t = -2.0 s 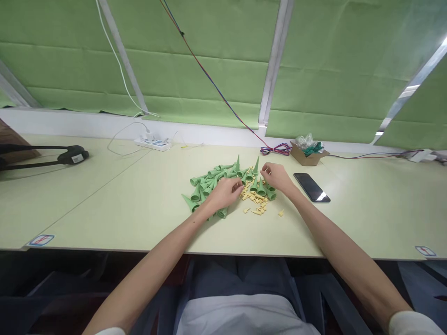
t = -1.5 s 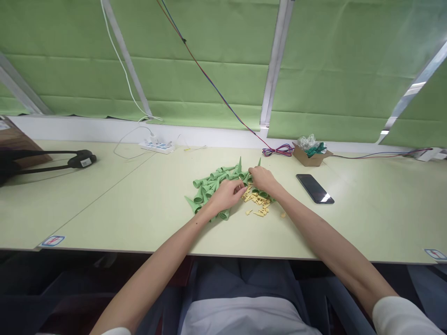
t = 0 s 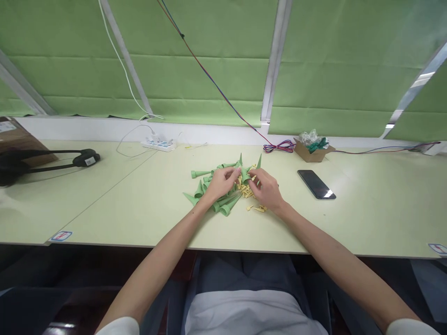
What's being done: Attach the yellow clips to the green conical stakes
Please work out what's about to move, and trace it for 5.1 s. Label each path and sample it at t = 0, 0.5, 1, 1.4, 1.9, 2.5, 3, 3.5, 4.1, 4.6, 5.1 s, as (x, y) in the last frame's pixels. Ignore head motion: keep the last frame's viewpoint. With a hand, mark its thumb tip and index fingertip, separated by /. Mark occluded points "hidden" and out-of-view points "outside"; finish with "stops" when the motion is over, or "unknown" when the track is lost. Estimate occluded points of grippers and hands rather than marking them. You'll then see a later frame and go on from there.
green conical stake: (244, 174) (242, 176) (241, 175) (235, 167) (237, 168) (239, 171) (242, 175) (243, 174) (243, 174) (241, 173) (240, 170)
small yellow clip: (284, 210) (284, 210) (284, 210) (284, 210) (284, 210) (260, 195) hidden hidden hidden hidden hidden
small yellow clip: hidden hidden hidden hidden hidden hidden hidden hidden (257, 208) (256, 206) (253, 184)
left hand: (243, 170)/(240, 181) (247, 175)/(241, 179) (247, 177)/(240, 180) (244, 173)/(234, 174) (246, 175)/(236, 175) (244, 179)/(238, 178) (244, 181)/(240, 181) (244, 181)/(241, 180) (245, 181)/(241, 181) (247, 178)/(242, 178) (246, 176)/(240, 176)
right hand: (251, 180)/(247, 176) (244, 186)/(244, 180) (243, 188)/(244, 181) (252, 180)/(254, 176) (285, 206)/(289, 201) (260, 197)/(264, 197) (250, 194)/(249, 194) (252, 201)/(251, 200) (261, 209)/(263, 208) (262, 207)/(262, 208) (253, 188)/(254, 189)

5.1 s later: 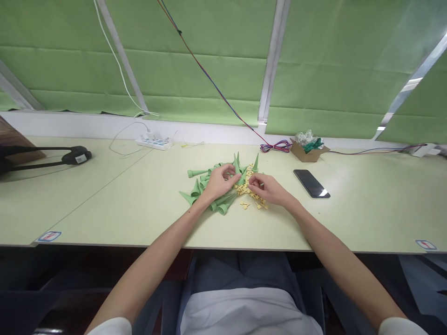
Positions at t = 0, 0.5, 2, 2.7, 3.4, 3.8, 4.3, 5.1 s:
green conical stake: (237, 169) (238, 170) (241, 171) (243, 172) (244, 176) (244, 181) (245, 175) (243, 176)
left hand: (243, 175)/(236, 175) (243, 175)/(237, 175) (245, 178)/(240, 178) (246, 178)/(243, 177) (245, 172)/(242, 172) (248, 177)/(244, 168) (245, 181)/(247, 172) (243, 168)/(239, 183)
right hand: (250, 187)/(251, 188) (247, 179)/(248, 181) (248, 180)/(248, 185) (247, 175)/(252, 187) (250, 175)/(250, 178) (249, 176)/(249, 180) (251, 173)/(255, 187) (249, 176)/(249, 182)

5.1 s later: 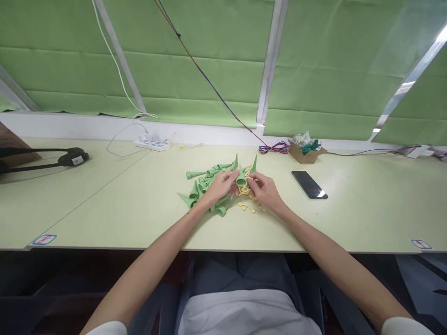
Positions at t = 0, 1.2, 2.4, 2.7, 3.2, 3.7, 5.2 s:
left hand: (242, 170)/(238, 185) (242, 174)/(238, 181) (245, 183)/(242, 183) (243, 175)/(240, 181) (246, 176)/(241, 190) stops

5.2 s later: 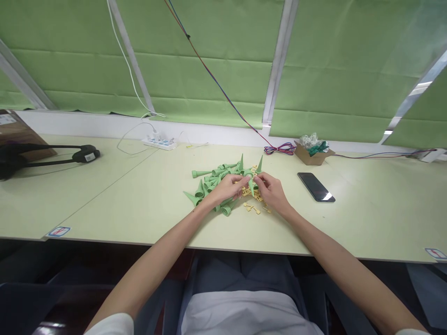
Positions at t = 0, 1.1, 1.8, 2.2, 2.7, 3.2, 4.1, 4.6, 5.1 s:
green conical stake: (251, 184) (248, 174) (248, 178) (250, 183) (250, 180) (249, 176) (251, 184) (251, 180) (249, 175)
left hand: (252, 179)/(245, 190) (251, 181)/(247, 181) (250, 172)/(249, 189) (252, 177)/(247, 189) (253, 183)/(247, 189) (252, 179)/(249, 179) (254, 182)/(246, 191) (254, 186)/(246, 185) (253, 182)/(246, 184)

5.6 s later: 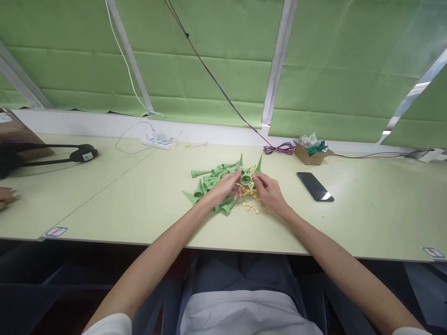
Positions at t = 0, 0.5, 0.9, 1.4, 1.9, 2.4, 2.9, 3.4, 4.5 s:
green conical stake: (246, 179) (249, 183) (249, 179) (248, 176) (251, 176) (253, 182) (252, 186) (249, 178) (246, 178)
left hand: (246, 167)/(245, 184) (251, 176)/(249, 186) (253, 183)/(247, 187) (251, 184)/(249, 179) (249, 173)/(246, 190) (252, 177)/(248, 191) (254, 186)/(247, 183) (252, 184)/(248, 177) (247, 169)/(251, 187)
right hand: (254, 177)/(252, 184) (254, 177)/(257, 187) (255, 177)/(259, 188) (255, 175)/(259, 187) (257, 174)/(259, 184) (256, 176)/(259, 186) (256, 175)/(260, 187) (257, 174)/(259, 187) (254, 177)/(255, 186)

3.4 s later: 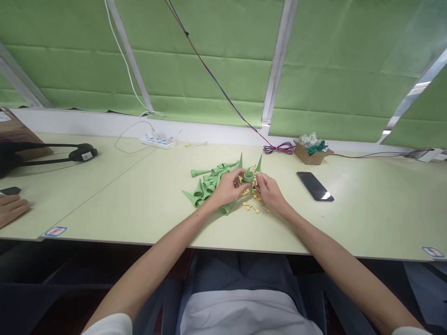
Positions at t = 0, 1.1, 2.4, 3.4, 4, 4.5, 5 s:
left hand: (252, 184)/(248, 177) (247, 169)/(251, 187) (252, 189)/(252, 183) (253, 180)/(244, 188) (254, 187)/(247, 188) (252, 185)/(253, 179) (249, 178)/(250, 169)

